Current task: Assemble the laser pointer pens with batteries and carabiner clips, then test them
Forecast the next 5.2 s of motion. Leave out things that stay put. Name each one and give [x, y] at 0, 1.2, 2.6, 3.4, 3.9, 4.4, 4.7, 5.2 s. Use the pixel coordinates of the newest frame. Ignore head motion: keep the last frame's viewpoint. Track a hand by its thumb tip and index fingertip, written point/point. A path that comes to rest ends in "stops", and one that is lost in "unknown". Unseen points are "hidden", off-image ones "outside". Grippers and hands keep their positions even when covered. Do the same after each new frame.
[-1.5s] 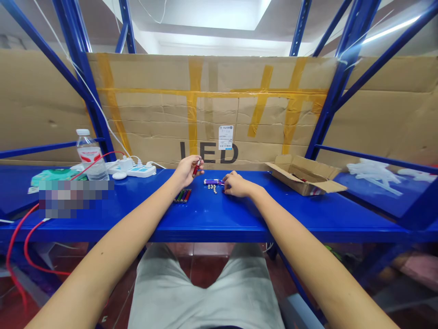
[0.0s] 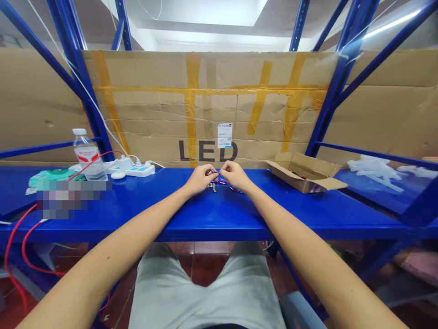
red laser pointer pen: hidden hidden hidden [216, 170] [215, 170] [226, 169] stops
small carabiner clip: [219, 172] [220, 170] [219, 171] [228, 169] hidden hidden hidden hidden
left hand: [219, 174]/[217, 177] [215, 175]/[216, 173] [215, 176]/[217, 174] [213, 173]/[212, 171] [216, 170]/[217, 170] [190, 150]/[208, 159] stops
right hand: [221, 172]/[223, 172] [222, 171]/[224, 174] [221, 175]/[223, 177] [231, 166]/[228, 170] [219, 171]/[217, 175] [228, 167]/[230, 172] stops

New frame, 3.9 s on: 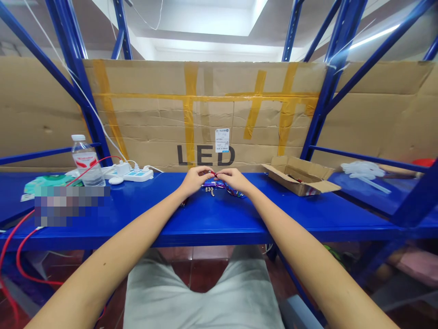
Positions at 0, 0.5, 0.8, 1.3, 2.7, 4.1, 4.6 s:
red laser pointer pen: [214, 175] [224, 173] [224, 172] [221, 174] [223, 173] [227, 171] [226, 171]
left hand: [215, 174]/[215, 174] [189, 154]/[206, 163] stops
right hand: [218, 175]/[215, 179] [226, 171]/[228, 176] [226, 171]/[229, 177] [225, 172]/[228, 179] [226, 170]/[228, 177] [230, 168]/[236, 174] [229, 169]/[237, 174]

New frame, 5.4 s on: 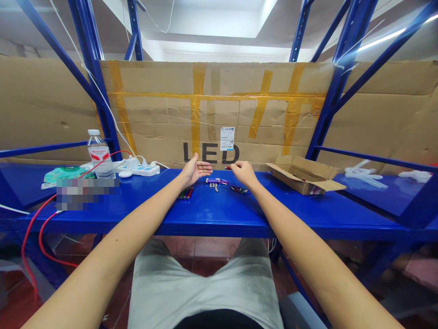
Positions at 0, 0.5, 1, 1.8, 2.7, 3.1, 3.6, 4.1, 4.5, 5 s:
red laser pointer pen: [229, 168] [219, 172] [218, 172] [214, 177] stops
red laser pointer pen: [191, 193] [191, 193] [191, 193] [191, 193] [191, 193] [191, 193] [191, 193] [191, 192] [211, 179] [225, 169]
left hand: [196, 152]/[210, 162] [217, 173]/[218, 171] [215, 173]/[214, 173] [210, 177]/[210, 178] [210, 178]/[211, 179] [211, 178]/[210, 179] [194, 184]/[197, 184] [192, 187]/[195, 186] [204, 191]/[203, 185] [222, 185]/[219, 185]
right hand: [232, 166]/[239, 171] [219, 171]/[225, 179] [223, 176]/[223, 173] [219, 176]/[220, 177] [220, 173]/[222, 180] [220, 174]/[222, 179] [204, 181]/[201, 185] [191, 193]/[189, 195] [212, 184]/[212, 182] [226, 172]/[227, 170]

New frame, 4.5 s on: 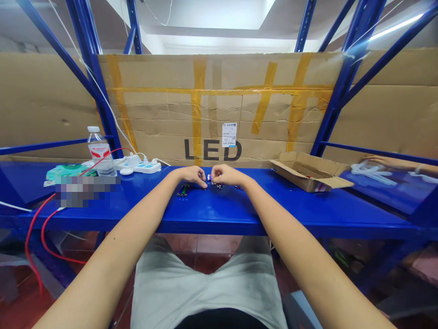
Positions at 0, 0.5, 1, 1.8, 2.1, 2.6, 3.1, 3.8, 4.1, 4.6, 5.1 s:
red laser pointer pen: [213, 176] [227, 166] [227, 166] [224, 170] [222, 171] [221, 172] [221, 172] [220, 171] stops
left hand: [205, 188]/[204, 182] [224, 182]/[221, 183] [221, 186]/[219, 187] [208, 189]/[209, 189] [208, 189]/[209, 189] [207, 186]/[209, 186] [208, 186]/[209, 187] [208, 185]/[210, 185] [212, 181]/[214, 178] [215, 169]/[215, 169] [216, 169]/[217, 168]
right hand: [214, 181]/[213, 179] [228, 169]/[229, 167] [226, 170]/[228, 168] [223, 176]/[224, 174] [221, 177]/[221, 175] [220, 177]/[220, 175] [220, 178]/[220, 175] [219, 178]/[220, 176] [221, 176]/[218, 175] [217, 175]/[216, 177] [216, 173]/[214, 171]

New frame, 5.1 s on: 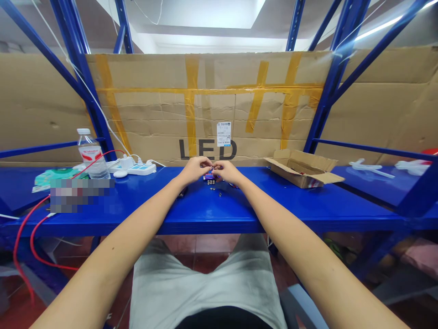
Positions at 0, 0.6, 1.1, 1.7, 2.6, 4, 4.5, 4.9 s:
silver button battery: [211, 188] [211, 188] [211, 188] [211, 167] hidden hidden hidden hidden
silver button battery: [214, 188] [214, 188] [214, 188] [214, 188] [215, 188] [213, 167] hidden hidden
silver button battery: [220, 194] [220, 194] [220, 194] [220, 194] [220, 194] [220, 194] [221, 193] [215, 173]
left hand: [212, 168]/[213, 167] [209, 177]/[212, 178] [209, 189]/[211, 190] [210, 168]/[211, 170] [212, 191]/[215, 191] [214, 169]/[213, 169] [218, 192]/[221, 190] [215, 178]/[215, 177]

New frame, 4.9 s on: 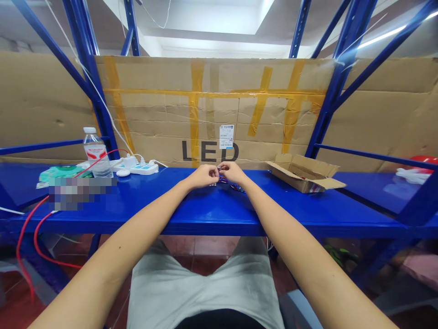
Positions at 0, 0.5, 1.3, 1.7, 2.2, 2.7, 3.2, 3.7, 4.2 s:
red laser pointer pen: [220, 171] [217, 169] [216, 172] [217, 171] [215, 173] [216, 172] [216, 172] [214, 167] [208, 161]
pen end cap with chain: hidden hidden [212, 172] [213, 171] [212, 172] [213, 172] [214, 172] [209, 166] [201, 158]
silver button battery: [217, 175] [214, 166] hidden hidden hidden hidden hidden hidden hidden
left hand: [217, 180]/[217, 179] [214, 170]/[214, 170] [213, 172]/[212, 174] [213, 173]/[212, 174] [213, 173]/[213, 174] [213, 173]/[213, 175] [213, 174]/[213, 175] [212, 169]/[212, 171] [202, 156]/[201, 157]
right hand: [220, 173]/[217, 171] [217, 173]/[213, 171] [216, 173]/[216, 175] [215, 175]/[218, 173] [214, 174]/[217, 176] [215, 175]/[218, 173] [216, 175]/[217, 175] [216, 166]/[215, 167] [229, 185]/[231, 183]

